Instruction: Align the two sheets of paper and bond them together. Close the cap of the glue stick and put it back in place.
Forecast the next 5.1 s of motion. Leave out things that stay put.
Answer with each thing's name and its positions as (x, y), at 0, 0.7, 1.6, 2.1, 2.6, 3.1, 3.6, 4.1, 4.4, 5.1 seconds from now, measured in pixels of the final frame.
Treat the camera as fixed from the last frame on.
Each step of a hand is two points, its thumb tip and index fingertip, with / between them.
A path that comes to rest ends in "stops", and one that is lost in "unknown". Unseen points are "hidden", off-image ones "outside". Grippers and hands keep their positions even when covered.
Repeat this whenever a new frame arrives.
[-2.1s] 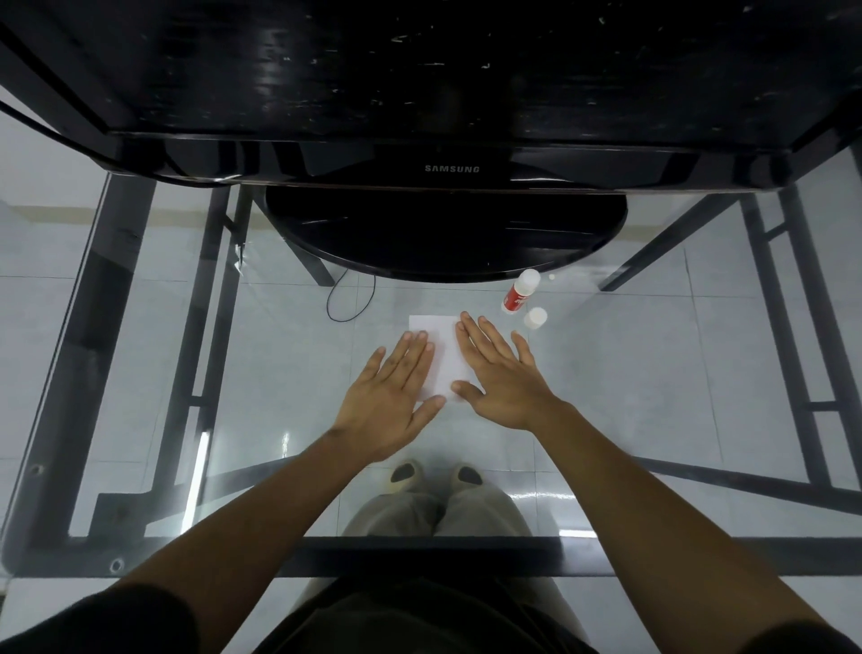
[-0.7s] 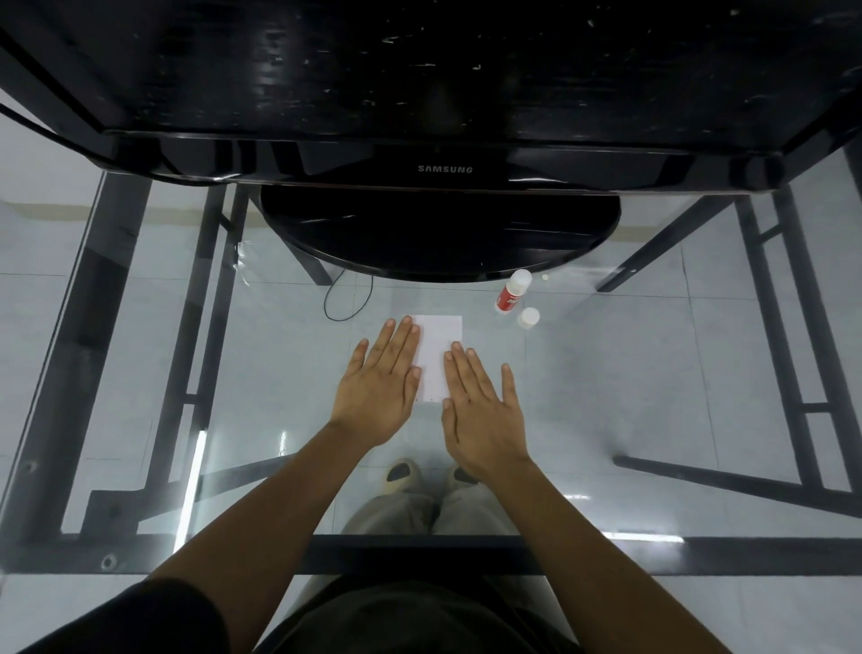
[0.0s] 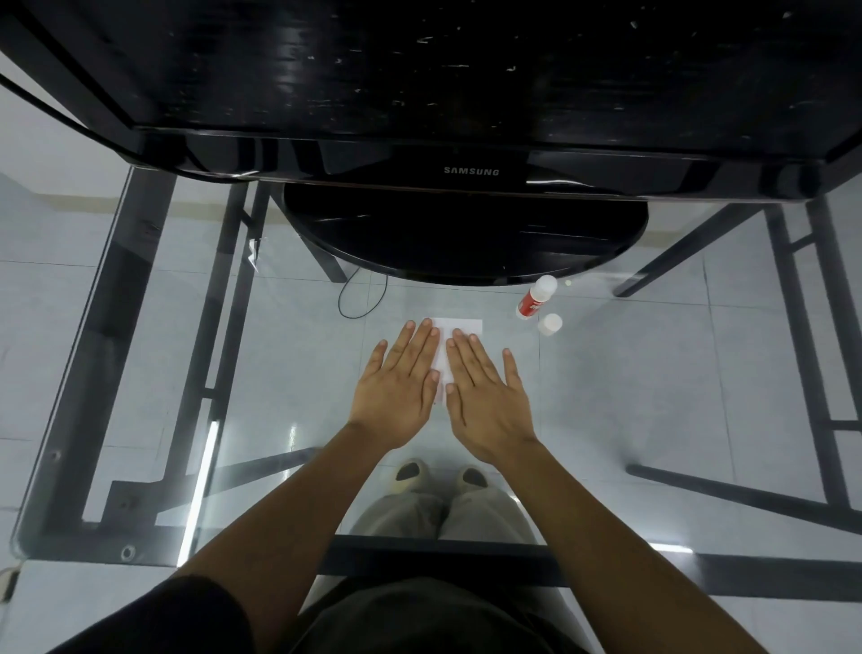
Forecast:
red and white glue stick: (536, 298) (536, 298) (536, 298) (536, 298) (536, 298) (536, 298) (536, 298) (521, 293) (523, 224) (553, 220)
left hand: (434, 371)/(427, 326) (433, 370)/(427, 325) (449, 363)/(443, 316) (432, 360)/(425, 317) (431, 360)/(421, 323) (464, 326)/(452, 287) (542, 310)/(529, 287) (528, 291)/(522, 280) (529, 257)/(532, 232) (493, 240)/(509, 259)
right hand: (444, 383)/(453, 334) (451, 364)/(462, 319) (459, 366)/(474, 321) (463, 366)/(475, 322) (464, 365)/(476, 322) (517, 394)/(534, 354) (530, 401)/(556, 357) (572, 333)/(572, 311) (582, 213)/(563, 202) (562, 198)/(550, 182)

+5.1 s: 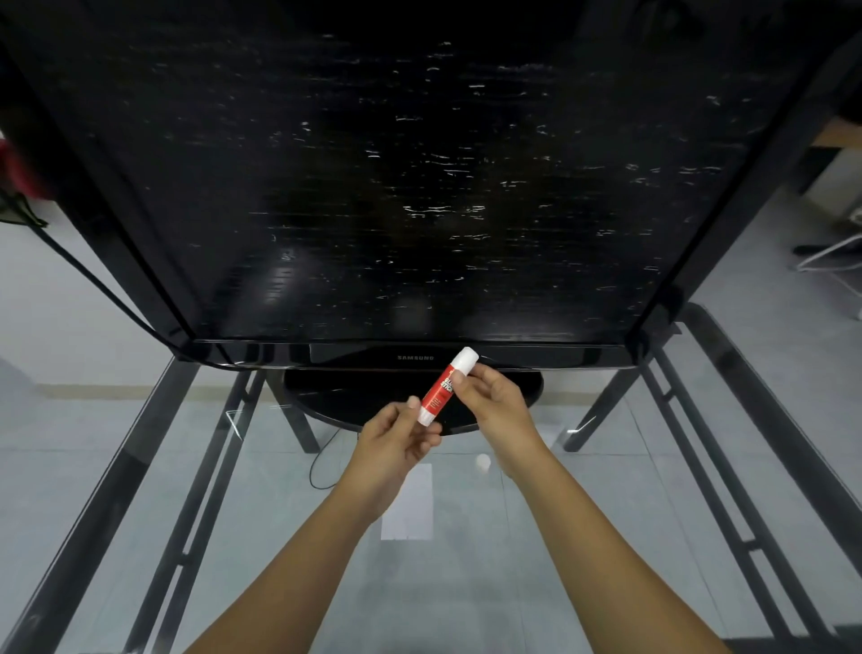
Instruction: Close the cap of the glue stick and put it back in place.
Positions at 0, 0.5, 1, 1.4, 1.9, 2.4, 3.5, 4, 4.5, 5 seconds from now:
red and white glue stick: (447, 386) (446, 378) (446, 378) (452, 372) (449, 372) (441, 376) (442, 376) (440, 372) (421, 382) (420, 381)
left hand: (416, 398)/(429, 409) (430, 407)/(423, 402) (407, 385)/(428, 404) (412, 387)/(427, 389) (410, 380)/(432, 399) (407, 378)/(430, 416) (410, 376)/(429, 416) (420, 389)/(429, 384) (398, 395)/(406, 392) (398, 394)/(405, 393)
right hand: (448, 375)/(445, 367) (452, 369)/(450, 362) (449, 370)/(446, 357) (458, 365)/(452, 355) (456, 364)/(448, 355) (450, 367)/(443, 355) (454, 366)/(445, 354) (459, 369)/(448, 353) (482, 466)/(478, 440) (495, 477)/(482, 458)

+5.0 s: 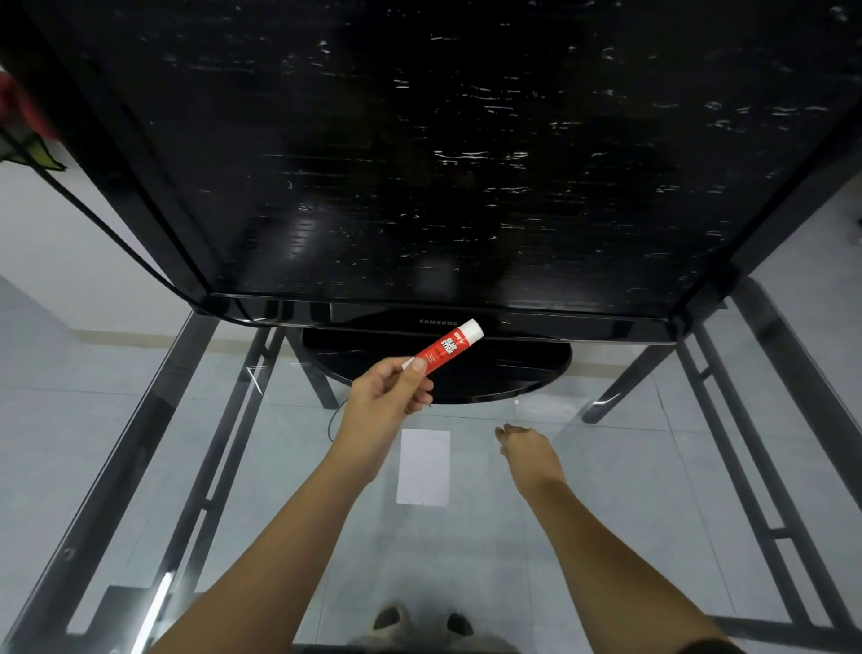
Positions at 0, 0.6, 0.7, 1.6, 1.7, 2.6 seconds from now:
red and white glue stick: (444, 349) (454, 367) (455, 368) (465, 387) (473, 402) (485, 432)
white glue stick cap: hidden (502, 353) (503, 352) (495, 373) (496, 386) (491, 421)
left hand: (421, 362)/(428, 361) (432, 378)/(440, 374) (432, 380)/(440, 375) (434, 390)/(431, 376) (421, 400)/(414, 385) (391, 462)/(378, 427)
right hand: (515, 448)/(503, 428) (504, 363)/(504, 340) (504, 362)/(504, 338) (481, 384)/(492, 362) (484, 396)/(491, 373) (485, 433)/(485, 416)

